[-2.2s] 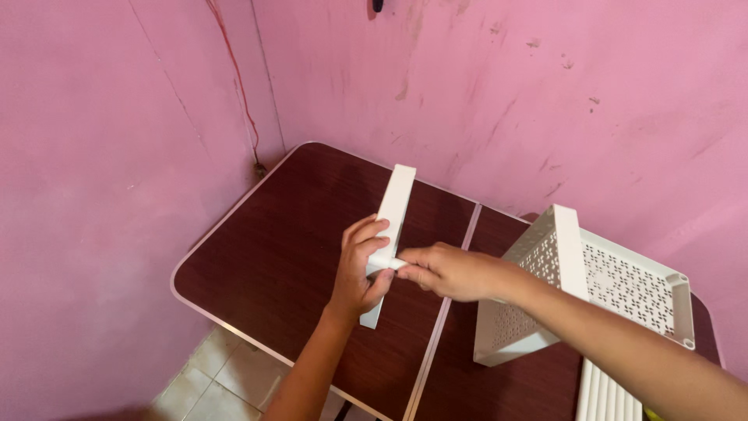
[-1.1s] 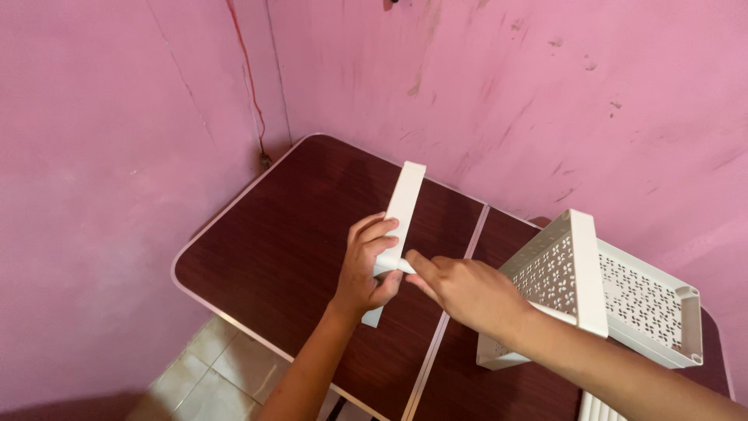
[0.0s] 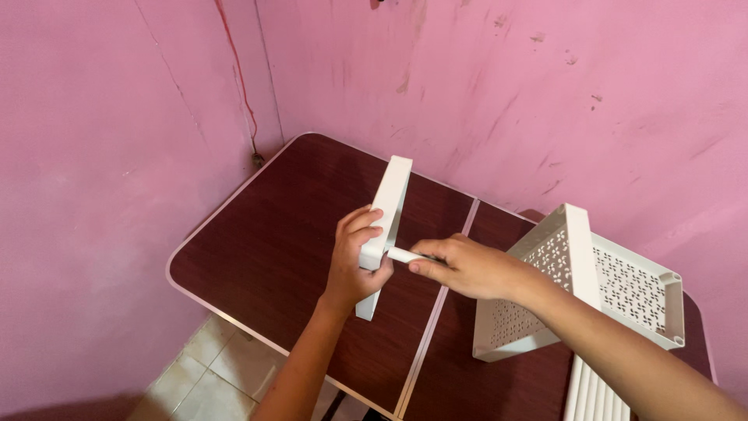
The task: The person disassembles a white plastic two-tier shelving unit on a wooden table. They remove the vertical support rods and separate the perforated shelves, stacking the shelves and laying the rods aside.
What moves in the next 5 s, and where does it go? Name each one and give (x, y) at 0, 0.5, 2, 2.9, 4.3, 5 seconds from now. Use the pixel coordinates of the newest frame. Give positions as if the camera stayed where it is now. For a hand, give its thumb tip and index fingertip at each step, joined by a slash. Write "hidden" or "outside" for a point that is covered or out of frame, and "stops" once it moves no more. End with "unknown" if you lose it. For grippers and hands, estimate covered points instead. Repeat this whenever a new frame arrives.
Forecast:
white perforated shelf: (385, 229) (390, 228) (337, 305) outside (597, 271) (599, 270)
white perforated shelf: (540, 281) (539, 274) (393, 255) (381, 263) stops
white plastic support rod: (411, 257) (456, 271) (470, 270) (467, 285) stops
left hand: (388, 254)/(380, 230) (390, 251)/(383, 229) (259, 288)/(251, 278) (416, 363)/(416, 349) (529, 264)/(527, 244) (533, 262)/(529, 246)
right hand: (410, 268)/(412, 269) (501, 316)/(508, 265) (440, 288)/(446, 279) outside (662, 326)/(671, 314) (673, 323)/(671, 312)

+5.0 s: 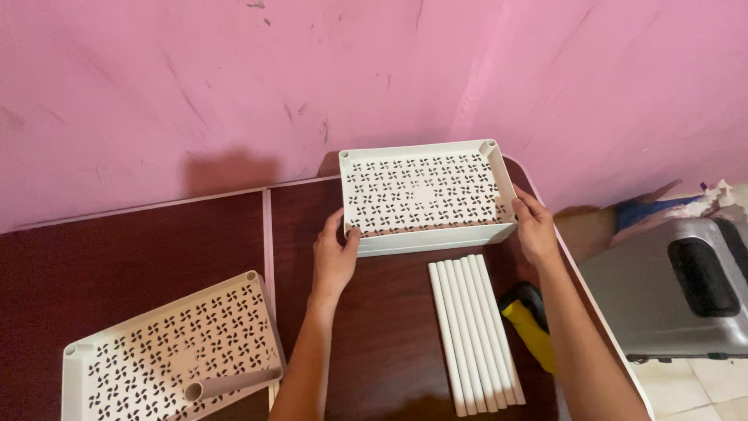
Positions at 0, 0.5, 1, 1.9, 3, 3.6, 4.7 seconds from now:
white perforated shelf: (175, 360) (175, 360) (175, 360) (168, 341) (178, 357) (234, 360) (261, 351)
white plastic support rod: (235, 382) (235, 382) (235, 382) (262, 336) (414, 331) (421, 325) (423, 328)
left hand: (355, 229)/(344, 210) (352, 221)/(331, 207) (334, 410)/(332, 393) (262, 373)/(258, 364) (273, 381)/(272, 370) (320, 396)/(321, 388) (157, 420)/(147, 404)
right hand: (515, 200)/(510, 187) (523, 199)/(523, 187) (377, 337)/(367, 322) (262, 329)/(267, 346) (424, 362)/(433, 347) (421, 358)/(433, 350) (350, 365)/(367, 337)

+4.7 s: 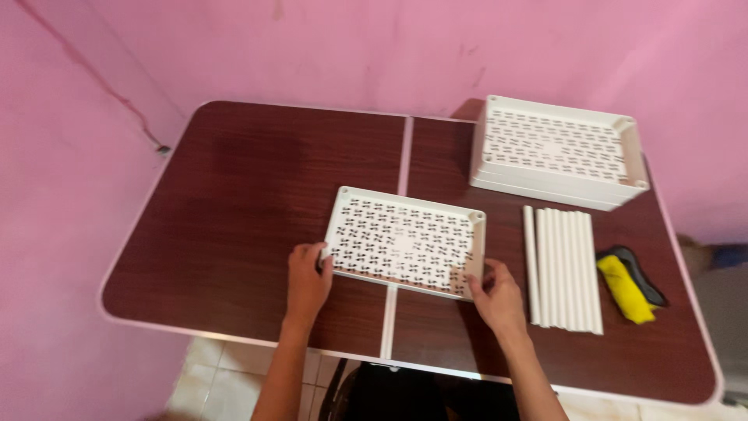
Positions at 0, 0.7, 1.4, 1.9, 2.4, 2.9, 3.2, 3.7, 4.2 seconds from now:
white perforated shelf: (404, 242) (426, 252) (595, 161) (578, 148) stops
left hand: (332, 257)/(328, 243) (354, 286)/(349, 273) (503, 184)/(494, 151) (501, 175)/(497, 151) (501, 176)/(497, 152) (501, 175)/(502, 156) (503, 175)/(502, 159) (499, 174)/(498, 156) (496, 175)/(495, 159)
right hand: (471, 277)/(487, 263) (499, 302)/(511, 282) (674, 227)/(687, 215) (651, 192)/(660, 180) (653, 185)/(661, 173) (652, 187)/(660, 177) (649, 184)/(657, 178) (645, 184)/(652, 182) (646, 184)/(652, 183)

